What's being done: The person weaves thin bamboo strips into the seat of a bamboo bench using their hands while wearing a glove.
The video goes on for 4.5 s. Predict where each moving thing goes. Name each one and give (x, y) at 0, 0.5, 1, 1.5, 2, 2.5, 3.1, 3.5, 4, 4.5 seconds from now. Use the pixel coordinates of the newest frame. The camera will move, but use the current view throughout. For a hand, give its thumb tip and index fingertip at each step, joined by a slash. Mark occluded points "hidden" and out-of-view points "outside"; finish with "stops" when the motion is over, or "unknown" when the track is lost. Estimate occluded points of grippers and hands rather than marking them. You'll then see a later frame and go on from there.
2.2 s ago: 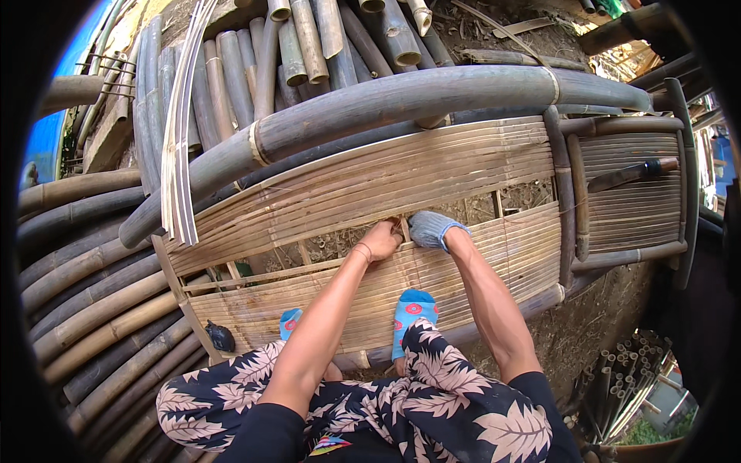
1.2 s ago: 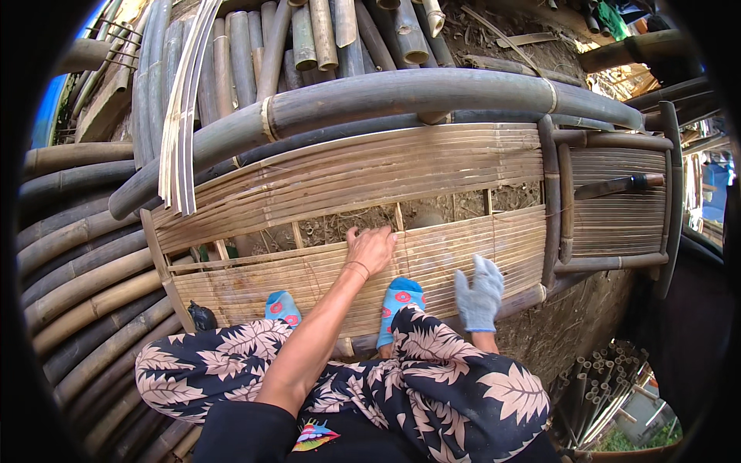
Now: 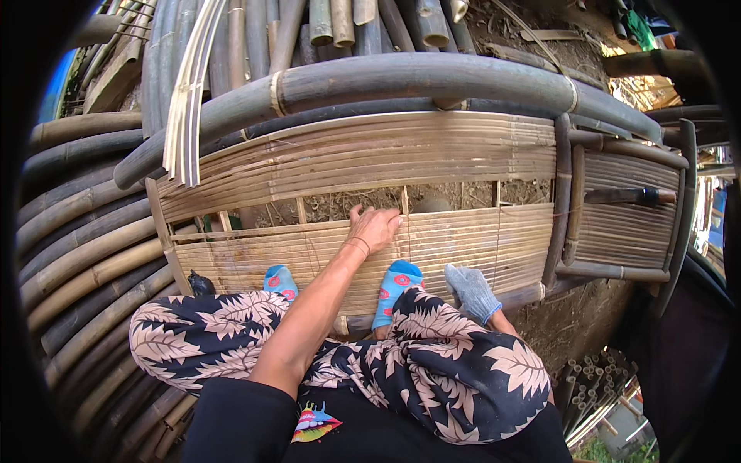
thin bamboo strip: (350, 223) (362, 216) (361, 217) (350, 218) (347, 219) (347, 219) (366, 217) (379, 217) (377, 217) (390, 220)
thin binding cord: (415, 237) (424, 229) (353, 224) (366, 233) (331, 199) (318, 220) (361, 246) (332, 228) (322, 211) (326, 232)
left hand: (408, 218)/(405, 215) (329, 244)/(334, 239) (336, 233)/(337, 229) (342, 207)/(344, 204) (316, 208)/(320, 199) (318, 224)/(317, 223) (324, 238)/(316, 214) (321, 234)/(322, 205) (321, 222)/(324, 216) (325, 224)/(325, 226)
right hand: (435, 296)/(441, 279) (564, 254)/(566, 258) (363, 248)/(377, 223) (396, 267)/(409, 269) (362, 200)/(367, 203) (319, 231)/(320, 216) (436, 308)/(450, 293) (333, 229)/(345, 229) (310, 203)/(315, 217) (321, 268)/(324, 258)

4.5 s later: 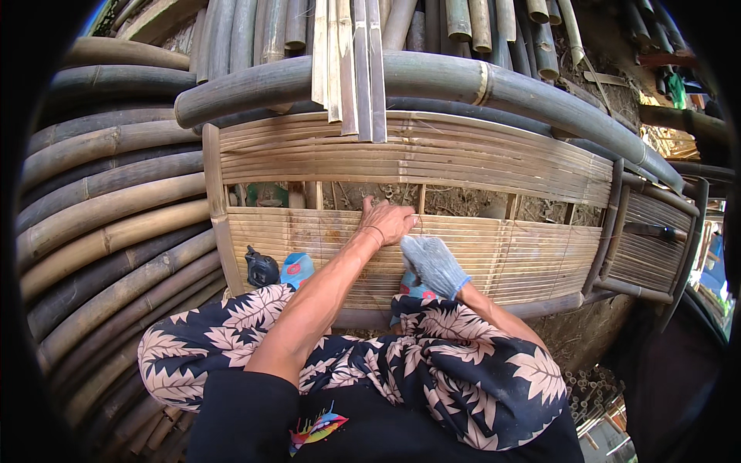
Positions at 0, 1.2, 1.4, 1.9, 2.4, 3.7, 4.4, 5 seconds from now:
thin bamboo strip: (461, 220) (447, 214) (465, 218) stops
thin binding cord: (417, 227) (318, 227) (322, 231) (357, 198) (323, 197) (325, 210) (335, 231) (338, 219)
left hand: (413, 219)/(406, 221) (268, 210)/(265, 205) (305, 228)/(313, 207) (300, 203)/(309, 197) (309, 203)/(308, 203) (318, 218)/(321, 206) (318, 217)/(320, 212) (283, 202)/(282, 183)
right hand: (418, 263)/(421, 253) (316, 235)/(335, 235) (314, 239)/(319, 244) (411, 193)/(422, 198) (332, 203)/(334, 193) (326, 206)/(332, 202) (354, 254)/(368, 261) (417, 186)/(403, 195)

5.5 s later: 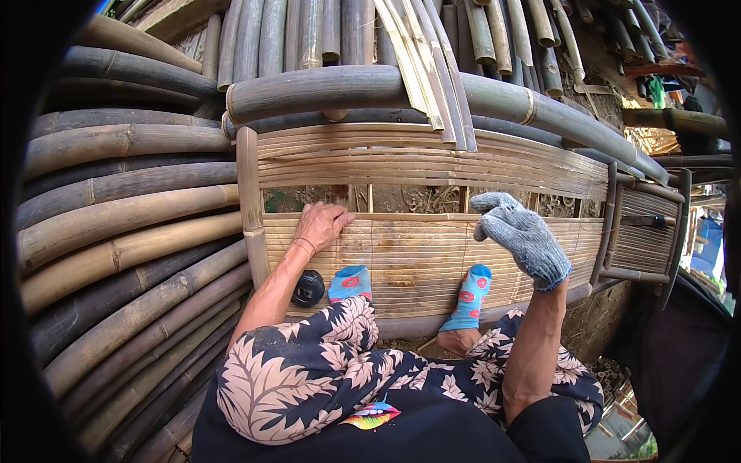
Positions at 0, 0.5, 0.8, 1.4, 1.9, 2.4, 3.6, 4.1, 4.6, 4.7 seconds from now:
thin bamboo strip: (469, 216) (488, 218) (488, 218) (488, 218) (489, 217) (488, 218) (494, 216) (509, 220) (538, 215) (538, 215)
thin binding cord: (411, 215) (465, 193) (372, 198) (383, 243) (414, 249) (377, 232) (427, 244) (442, 238) (487, 237) (514, 218)
left hand: (351, 217)/(343, 217) (368, 215)/(376, 203) (355, 203)/(357, 202) (373, 231)/(364, 225) (364, 214)/(360, 216) (369, 217)/(365, 220) (394, 255)/(408, 235) (384, 269)/(391, 255) (459, 214)/(458, 205) (437, 210)/(437, 208)
right hand: (489, 219)/(486, 228) (561, 188)/(557, 198) (388, 208)/(390, 209) (398, 271)/(409, 268) (467, 276)/(477, 268) (382, 243)/(392, 257) (447, 256)/(452, 269) (480, 233)/(482, 230) (527, 259)/(522, 256) (575, 230)/(570, 230)

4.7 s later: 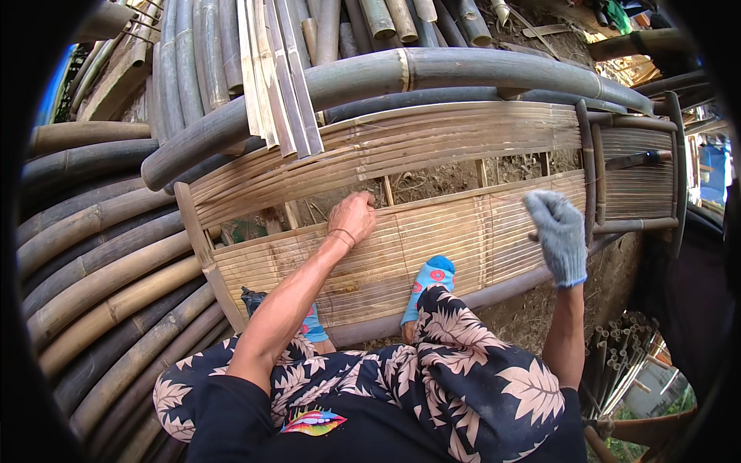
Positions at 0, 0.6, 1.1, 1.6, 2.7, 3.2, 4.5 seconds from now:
thin binding cord: (452, 199) (389, 197) (393, 208) (425, 245) (419, 223) (396, 233) (501, 230)
left hand: (373, 206)/(376, 203) (379, 203)/(373, 199) (389, 207)/(385, 207) (391, 213)/(383, 215) (391, 213)/(386, 218) (391, 219)/(388, 219) (494, 217)/(510, 202)
right hand: (525, 201)/(523, 201) (400, 194)/(406, 198) (401, 205)/(401, 197) (500, 330)/(506, 324) (445, 233)/(454, 235) (406, 283)/(390, 263) (502, 253)/(509, 259)

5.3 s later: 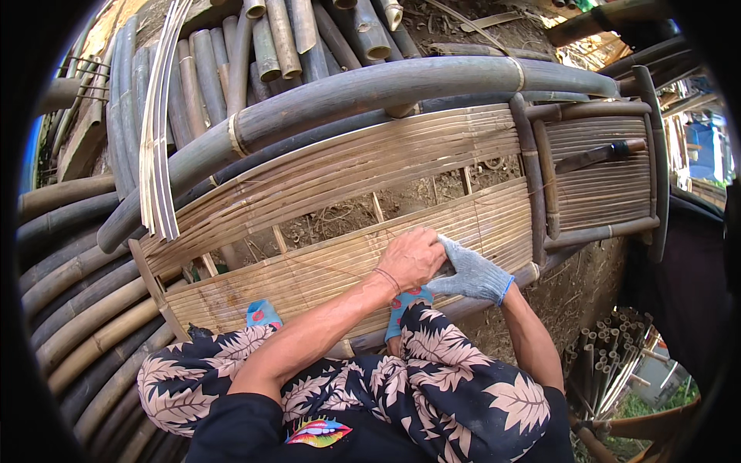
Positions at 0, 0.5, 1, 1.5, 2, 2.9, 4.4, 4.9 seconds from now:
thin binding cord: (440, 245) (373, 210) (401, 243) (383, 239) (384, 229) (385, 238) (427, 244) (466, 219)
left hand: (442, 255)/(437, 252) (368, 220)/(367, 218) (383, 244)/(376, 243) (369, 230)/(366, 211) (367, 222)/(358, 212) (377, 238)/(377, 238) (414, 241)/(416, 220) (436, 246)/(433, 242)
right hand: (439, 273)/(444, 243) (385, 216)/(387, 215) (432, 254)/(432, 254) (451, 260)/(475, 236) (395, 225)/(403, 227) (389, 253)/(391, 246) (447, 257)/(442, 258) (498, 214)/(500, 208)

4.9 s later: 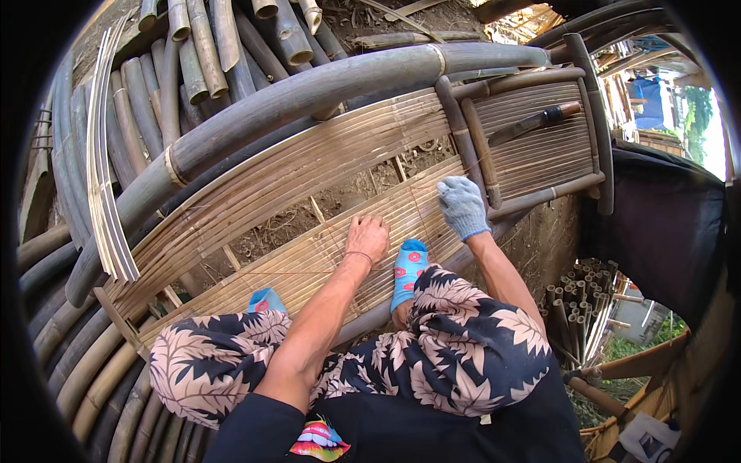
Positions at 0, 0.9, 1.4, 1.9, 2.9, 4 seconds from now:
thin binding cord: (411, 206) (479, 179) (389, 175) (431, 202) (414, 176) (407, 197)
left hand: (385, 237)/(382, 233) (370, 190)/(370, 187) (383, 185)/(376, 185) (404, 201)/(394, 196) (394, 192)/(378, 183) (393, 189)/(385, 198)
right hand: (441, 196)/(442, 191) (530, 171)/(529, 171) (401, 170)/(399, 169) (475, 199)/(473, 210) (432, 153)/(439, 155) (419, 192)/(428, 186)

